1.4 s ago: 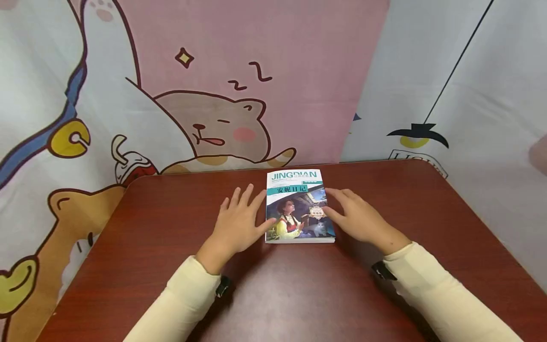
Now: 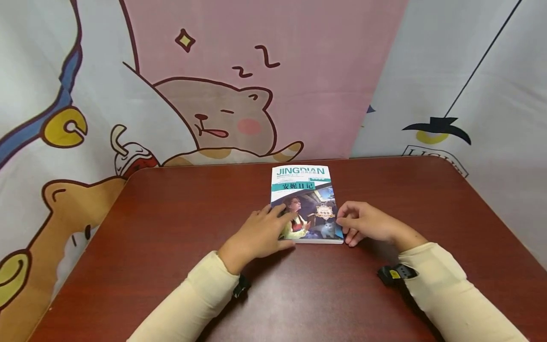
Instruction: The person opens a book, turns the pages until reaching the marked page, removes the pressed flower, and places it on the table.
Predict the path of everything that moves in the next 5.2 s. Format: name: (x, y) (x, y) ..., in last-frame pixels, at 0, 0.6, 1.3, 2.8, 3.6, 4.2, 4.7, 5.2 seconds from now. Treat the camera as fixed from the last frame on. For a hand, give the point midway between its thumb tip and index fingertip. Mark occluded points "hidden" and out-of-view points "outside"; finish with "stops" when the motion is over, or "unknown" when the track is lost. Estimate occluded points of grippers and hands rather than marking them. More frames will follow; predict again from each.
left hand: (303, 229) (302, 226) (301, 225) (305, 218) (300, 203) (284, 205) (274, 206) (256, 203)

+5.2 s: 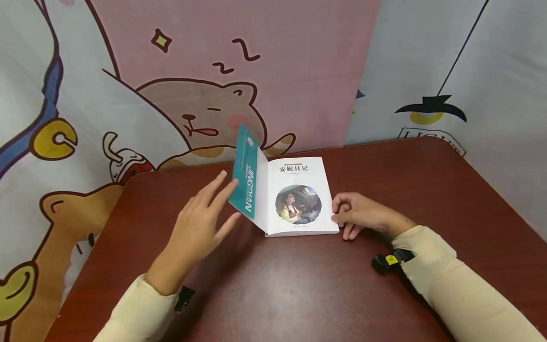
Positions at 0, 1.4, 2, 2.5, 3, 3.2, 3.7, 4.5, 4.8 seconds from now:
paperback book with teal and white illustrated cover: (285, 193) (275, 195) (274, 196) stops
left hand: (243, 200) (226, 225) (231, 230) (247, 225) (267, 221) (273, 221) (291, 217) (296, 218) (296, 219)

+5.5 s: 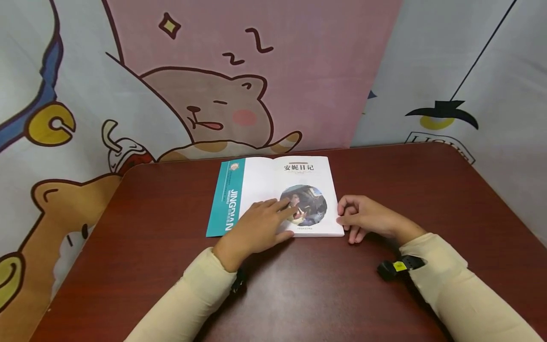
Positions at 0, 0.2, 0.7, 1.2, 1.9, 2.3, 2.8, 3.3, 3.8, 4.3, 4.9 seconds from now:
left hand: (301, 221) (302, 221) (302, 222) (303, 224) (308, 215) (311, 209) (308, 205) (299, 207) (299, 212) (296, 210) (291, 209)

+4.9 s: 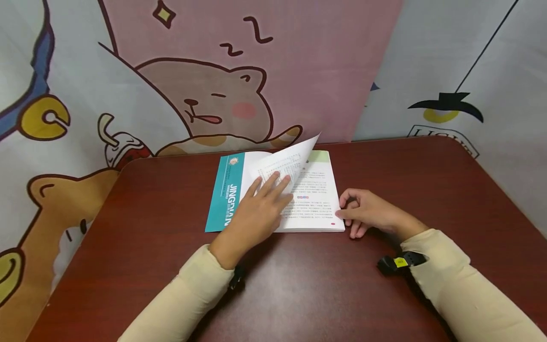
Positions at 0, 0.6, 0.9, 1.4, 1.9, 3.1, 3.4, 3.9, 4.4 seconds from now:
left hand: (291, 205) (287, 203) (285, 203) (282, 206) (283, 206) (301, 218) stops

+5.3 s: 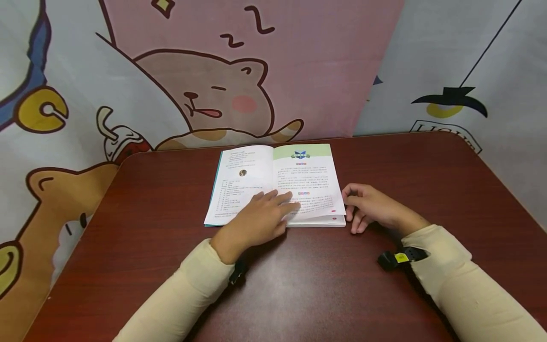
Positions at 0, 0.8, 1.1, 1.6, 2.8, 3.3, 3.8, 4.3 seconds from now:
left hand: (299, 214) (299, 215) (300, 214) (302, 210) (301, 186) (299, 184) (293, 187) (290, 189)

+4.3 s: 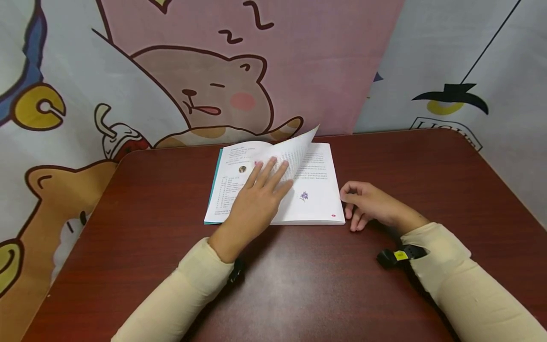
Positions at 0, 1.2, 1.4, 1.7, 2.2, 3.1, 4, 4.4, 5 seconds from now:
left hand: (289, 187) (286, 199) (287, 200) (297, 207) (297, 208) (297, 209) (296, 210) (298, 201) (296, 192)

